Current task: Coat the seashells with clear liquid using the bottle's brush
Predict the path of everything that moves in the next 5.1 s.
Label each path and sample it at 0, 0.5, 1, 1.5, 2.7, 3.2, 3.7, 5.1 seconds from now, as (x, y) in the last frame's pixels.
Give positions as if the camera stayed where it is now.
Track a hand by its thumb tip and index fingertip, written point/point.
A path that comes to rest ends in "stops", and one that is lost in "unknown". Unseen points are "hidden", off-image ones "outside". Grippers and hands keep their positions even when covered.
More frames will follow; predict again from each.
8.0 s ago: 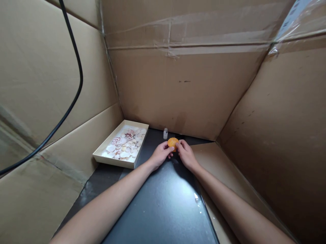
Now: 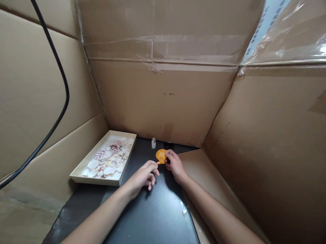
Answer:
orange scallop shell: (161, 156) (155, 154) (152, 155) stops
left hand: (158, 165)/(158, 168) (157, 159)/(154, 162) (155, 159)/(155, 160) (156, 159)/(154, 161) (152, 160)/(152, 160) stops
right hand: (165, 153)/(166, 156) (163, 156)/(163, 160) (158, 163)/(160, 168) (159, 162)/(163, 169) (158, 163)/(159, 162) (158, 161)/(162, 169) (159, 161)/(159, 165) (159, 162)/(159, 161)

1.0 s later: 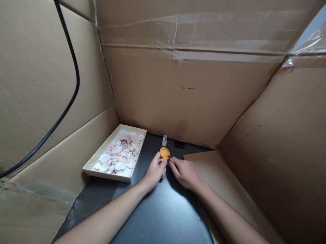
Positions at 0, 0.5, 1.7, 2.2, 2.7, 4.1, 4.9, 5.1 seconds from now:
right hand: (170, 163)/(171, 168) (172, 161)/(174, 169) (170, 162)/(171, 161) (171, 161)/(175, 169) (172, 161)/(171, 165) (172, 162)/(171, 161) stops

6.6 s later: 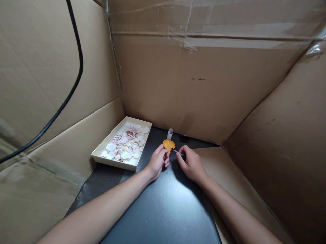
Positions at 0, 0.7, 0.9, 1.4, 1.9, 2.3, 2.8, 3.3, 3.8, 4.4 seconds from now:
orange scallop shell: (169, 145) (169, 145) (169, 145) (169, 145) (169, 145) (170, 148) (176, 149) stops
black cap with brush: (178, 152) (178, 152) (180, 151) (185, 146) (180, 127) (176, 125) (175, 126) (179, 127) (183, 126) (184, 126)
small clear bottle: (170, 134) (170, 134) (170, 134) (170, 134) (170, 134) (170, 134) (170, 134) (173, 135) (178, 136) (175, 134)
left hand: (169, 150)/(168, 150) (169, 150)/(168, 150) (169, 150)/(168, 150) (170, 150)/(168, 150) (170, 150)/(168, 151) (170, 151)/(169, 153) (167, 141)/(167, 140) (173, 139)/(172, 138) (179, 140)/(176, 139) (177, 138)/(175, 140)
right hand: (177, 154)/(180, 155) (178, 154)/(179, 155) (180, 153)/(181, 155) (188, 148)/(188, 152) (177, 127)/(180, 126) (173, 125)/(175, 124) (174, 127)/(175, 126) (179, 127)/(177, 126) (183, 127)/(177, 122) (181, 126)/(180, 126)

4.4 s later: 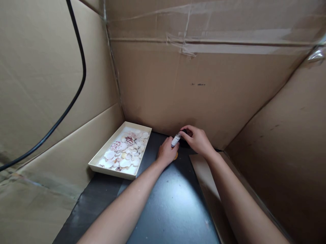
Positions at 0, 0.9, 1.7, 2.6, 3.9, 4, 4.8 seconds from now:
left hand: (177, 144)/(175, 145) (177, 144)/(177, 142) (178, 143)/(178, 142) (178, 142)/(177, 141) stops

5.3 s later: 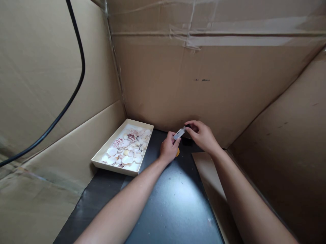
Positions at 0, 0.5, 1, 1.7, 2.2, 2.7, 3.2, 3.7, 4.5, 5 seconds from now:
black cap with brush: (186, 127) (187, 127) (187, 127) (188, 128) (186, 129) (186, 128) (187, 129) (185, 129) (194, 126) (195, 137)
left hand: (179, 139)/(177, 137) (180, 138)/(177, 137) (179, 139)/(178, 138) (179, 139)/(177, 138) (178, 139)/(178, 136) (178, 140)/(178, 136) (179, 141)/(178, 137) (178, 141)/(177, 137) (177, 144)/(176, 142) (170, 146)/(175, 151)
right hand: (187, 127)/(185, 125) (187, 126)/(185, 126) (188, 127)/(185, 125) (185, 127)/(188, 129) (185, 127)/(183, 126) (187, 127)/(182, 124) (188, 127)/(183, 125) (183, 130)/(184, 128) (191, 123)/(193, 125) (198, 134)/(195, 134)

